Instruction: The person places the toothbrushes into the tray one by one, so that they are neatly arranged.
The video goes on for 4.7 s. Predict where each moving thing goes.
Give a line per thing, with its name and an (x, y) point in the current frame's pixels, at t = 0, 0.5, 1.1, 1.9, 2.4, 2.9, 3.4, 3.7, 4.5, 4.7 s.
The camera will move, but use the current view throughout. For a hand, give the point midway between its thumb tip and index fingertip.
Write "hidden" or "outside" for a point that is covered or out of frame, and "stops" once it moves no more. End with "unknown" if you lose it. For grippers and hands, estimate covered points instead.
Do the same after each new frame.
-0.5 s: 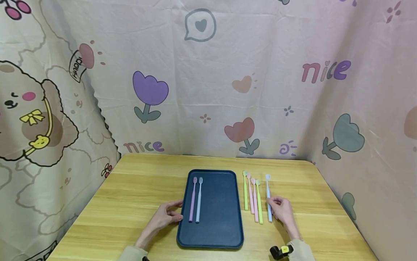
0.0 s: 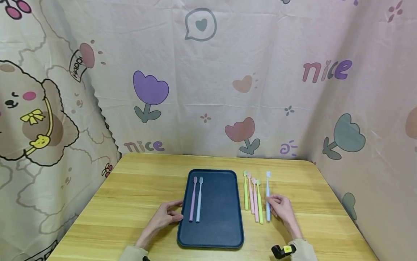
light blue toothbrush: (268, 196) (264, 195) (253, 195) (235, 199) (225, 200) (216, 200) (213, 201) (211, 201) (207, 201) (207, 201)
right hand: (264, 200) (260, 200) (248, 202) (229, 205) (218, 206) (209, 207) (207, 207) (204, 207) (201, 207) (200, 207)

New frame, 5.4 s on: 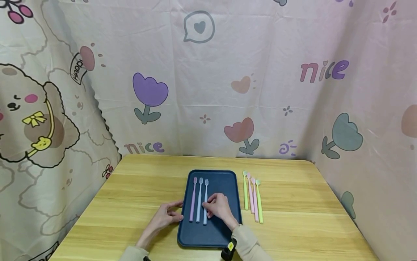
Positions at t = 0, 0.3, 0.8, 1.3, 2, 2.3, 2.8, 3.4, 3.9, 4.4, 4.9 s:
right hand: (200, 206) (200, 204) (200, 205) (200, 205) (200, 205) (200, 205) (200, 205) (200, 205) (200, 204) (211, 203) (252, 197)

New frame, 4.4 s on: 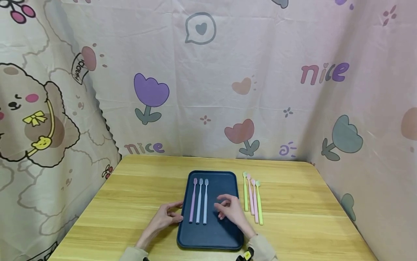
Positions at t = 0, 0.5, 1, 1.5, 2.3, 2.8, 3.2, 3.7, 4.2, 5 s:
lime green toothbrush: (259, 202) (259, 202) (259, 202) (261, 203) (261, 203) (263, 203) (264, 202) (263, 200) (263, 200) (248, 199)
right hand: (212, 204) (252, 198) (258, 203) (258, 204) (258, 206) (259, 206) (259, 205) (259, 203) (259, 203) (243, 203)

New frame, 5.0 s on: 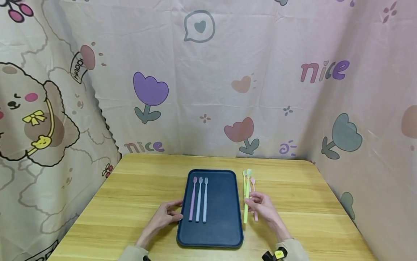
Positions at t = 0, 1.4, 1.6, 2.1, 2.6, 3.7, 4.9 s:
lime green toothbrush: (247, 197) (218, 198) (216, 199) (213, 200) stops
right hand: (242, 201) (212, 203) (210, 203) (207, 204) stops

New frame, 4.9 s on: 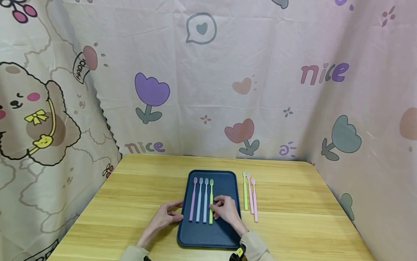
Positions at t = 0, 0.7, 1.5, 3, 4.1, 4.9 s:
right hand: (207, 205) (206, 205) (206, 205) (210, 202) (260, 195) (256, 198)

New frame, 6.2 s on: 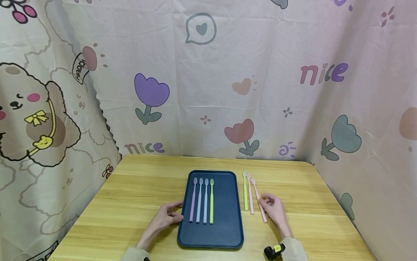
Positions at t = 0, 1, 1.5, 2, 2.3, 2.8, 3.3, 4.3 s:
light pink toothbrush: (259, 201) (260, 200) (261, 199) (261, 200) (259, 200) (250, 202) (240, 201) (225, 201)
right hand: (257, 201) (257, 204) (258, 203) (258, 203) (255, 204) (245, 206) (235, 205) (220, 205)

